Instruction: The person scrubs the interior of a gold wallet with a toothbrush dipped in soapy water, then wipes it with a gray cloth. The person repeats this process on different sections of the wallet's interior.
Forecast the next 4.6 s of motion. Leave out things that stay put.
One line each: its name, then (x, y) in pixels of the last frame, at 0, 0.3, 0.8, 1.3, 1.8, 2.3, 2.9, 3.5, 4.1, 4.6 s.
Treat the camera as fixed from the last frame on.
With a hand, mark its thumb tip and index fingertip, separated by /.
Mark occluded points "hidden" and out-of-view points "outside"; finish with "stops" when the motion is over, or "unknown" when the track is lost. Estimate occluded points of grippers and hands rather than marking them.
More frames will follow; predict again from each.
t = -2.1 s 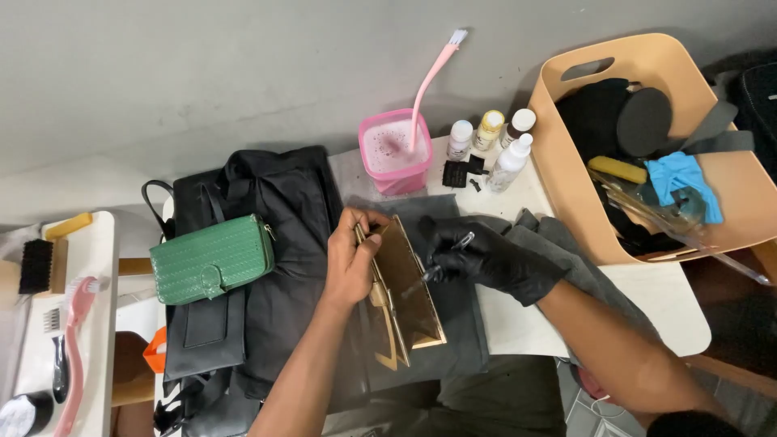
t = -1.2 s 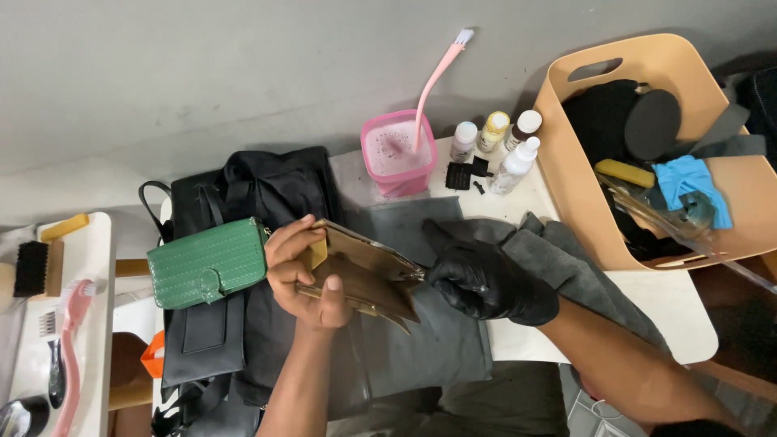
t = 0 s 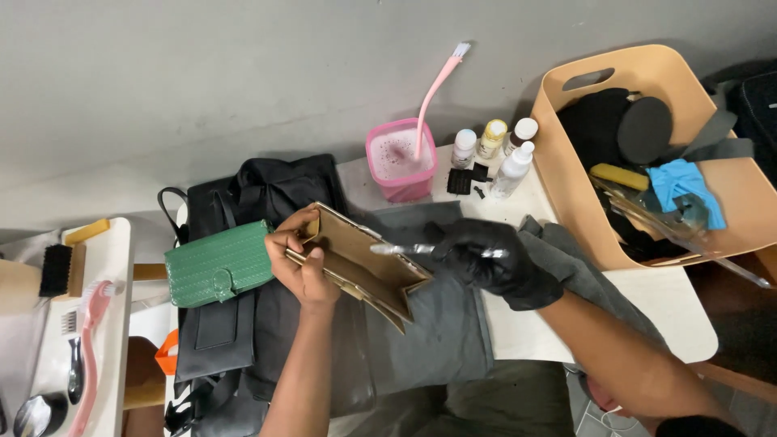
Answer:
gold wallet: (359, 265) (365, 267) (360, 273) (365, 276) (389, 287) (399, 301) stops
clear toothbrush: (435, 250) (446, 161) (443, 163) (449, 202) (426, 273) (440, 293) (431, 294) (427, 269) (427, 256) (443, 275)
left hand: (316, 247)/(298, 254) (323, 244)/(304, 250) (312, 242)/(299, 239) (324, 235)/(311, 230) (369, 241)/(361, 232) (379, 245)/(379, 246) (375, 236)/(376, 246) (374, 238)/(373, 246) (374, 237)/(375, 246) (378, 240)/(381, 247)
right hand: (441, 252)/(437, 244) (441, 174)/(448, 166) (441, 165)/(447, 164) (465, 172)/(455, 198) (419, 273)/(411, 264) (430, 281)/(419, 269) (422, 303)/(411, 289) (417, 270)/(416, 270) (420, 255)/(416, 246) (436, 269)/(425, 255)

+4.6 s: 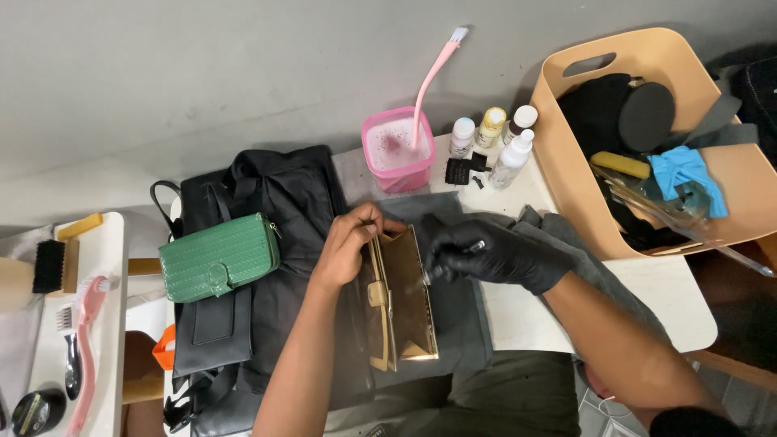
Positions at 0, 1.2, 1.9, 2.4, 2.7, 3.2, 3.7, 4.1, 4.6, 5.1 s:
clear toothbrush: (443, 266) (453, 221) (446, 229) (441, 231) (440, 228) (466, 183) (450, 165) (437, 171) (431, 158) (435, 172)
right hand: (436, 260)/(425, 246) (461, 206)/(450, 200) (453, 214)/(445, 214) (438, 218)/(431, 216) (439, 217)/(431, 209) (496, 169)/(476, 179) (480, 193)/(453, 157) (451, 184)/(428, 157) (461, 158)/(427, 147) (456, 185)/(447, 171)

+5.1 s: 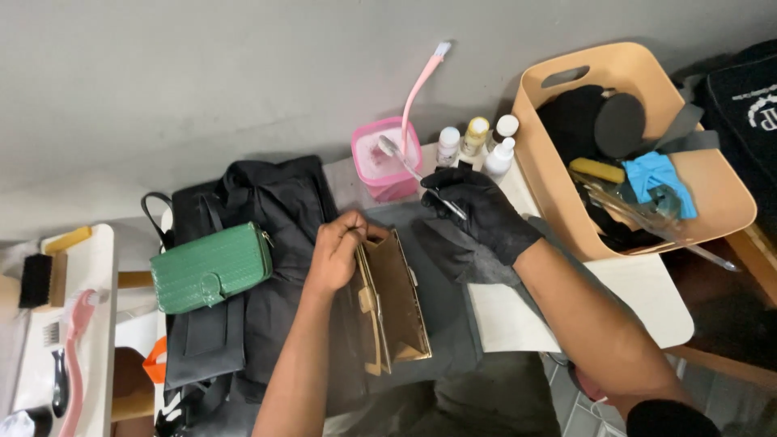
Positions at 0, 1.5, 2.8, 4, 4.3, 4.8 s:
clear toothbrush: (422, 181) (435, 266) (427, 237) (446, 311) (449, 310) (435, 249)
right hand: (443, 193)/(434, 180) (442, 275)/(424, 261) (434, 244)/(427, 224) (447, 307)/(449, 301) (455, 304)/(452, 302) (443, 256)/(438, 243)

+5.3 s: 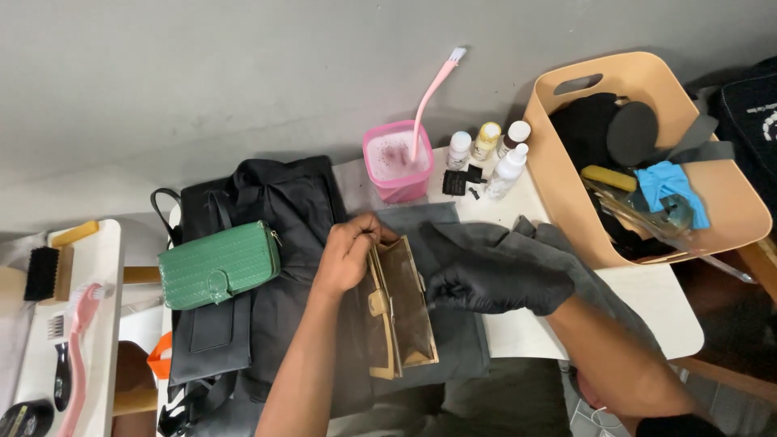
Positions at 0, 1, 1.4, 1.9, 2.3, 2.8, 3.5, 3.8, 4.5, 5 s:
clear toothbrush: (435, 302) (424, 270) (426, 259) (425, 159) (442, 169) (445, 241) (429, 286) (429, 272) (430, 286) (445, 283)
right hand: (434, 312)/(432, 306) (422, 273)/(430, 269) (431, 266)/(421, 246) (433, 170)/(438, 166) (446, 177)/(442, 172) (461, 232)/(454, 229) (419, 288)/(424, 277) (426, 280)/(432, 266) (436, 282)/(432, 261) (451, 282)/(443, 268)

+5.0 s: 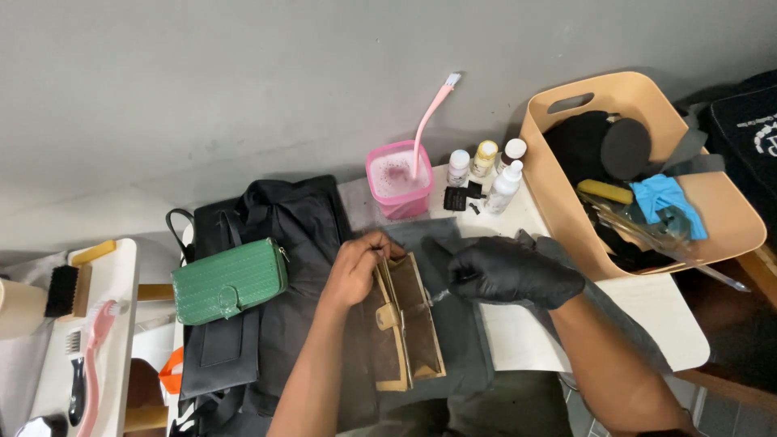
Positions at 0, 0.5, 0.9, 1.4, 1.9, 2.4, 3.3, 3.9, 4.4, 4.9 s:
clear toothbrush: (446, 293) (445, 303) (434, 256) (434, 304) (435, 321) (434, 309) (435, 317) (465, 319) (460, 327) (462, 319)
left hand: (380, 255)/(390, 261) (382, 255)/(389, 262) (381, 255)/(388, 262) (383, 248)/(388, 261) (381, 245)/(381, 263) (378, 247)/(373, 264) stops
right hand: (451, 291)/(444, 277) (452, 294)/(441, 279) (439, 264)/(440, 244) (431, 312)/(444, 299) (428, 313)/(430, 298) (435, 322)/(409, 299) (427, 324)/(421, 324) (462, 325)/(460, 326) (461, 330)/(459, 331) (456, 330)/(466, 335)

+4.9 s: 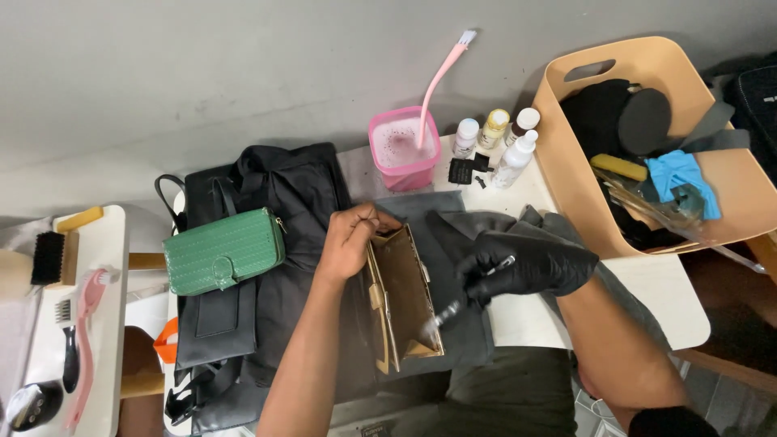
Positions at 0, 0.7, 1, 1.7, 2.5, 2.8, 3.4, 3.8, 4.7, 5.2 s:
gold wallet: (402, 296) (400, 296) (403, 298) (403, 299) (404, 299) (404, 298) (403, 299) (402, 298) (392, 295) (354, 230)
clear toothbrush: (467, 297) (474, 310) (466, 282) (464, 242) (456, 244) (433, 255) (470, 175) (448, 158) (447, 159) (453, 183)
left hand: (378, 220)/(372, 241) (376, 221)/(370, 242) (377, 223)/(371, 243) (376, 222)/(370, 243) (377, 221)/(371, 241) (378, 220)/(372, 240) (377, 220)/(371, 240) (378, 220)/(371, 240) (364, 217)/(360, 242) (318, 229)/(307, 250)
right hand: (460, 309)/(470, 313) (472, 309)/(468, 312) (463, 283)/(455, 284) (466, 236)/(457, 236) (450, 247)/(443, 249) (427, 256)/(423, 255) (476, 192)/(479, 165) (460, 170)/(446, 148) (496, 153)/(466, 148) (504, 162)/(484, 160)

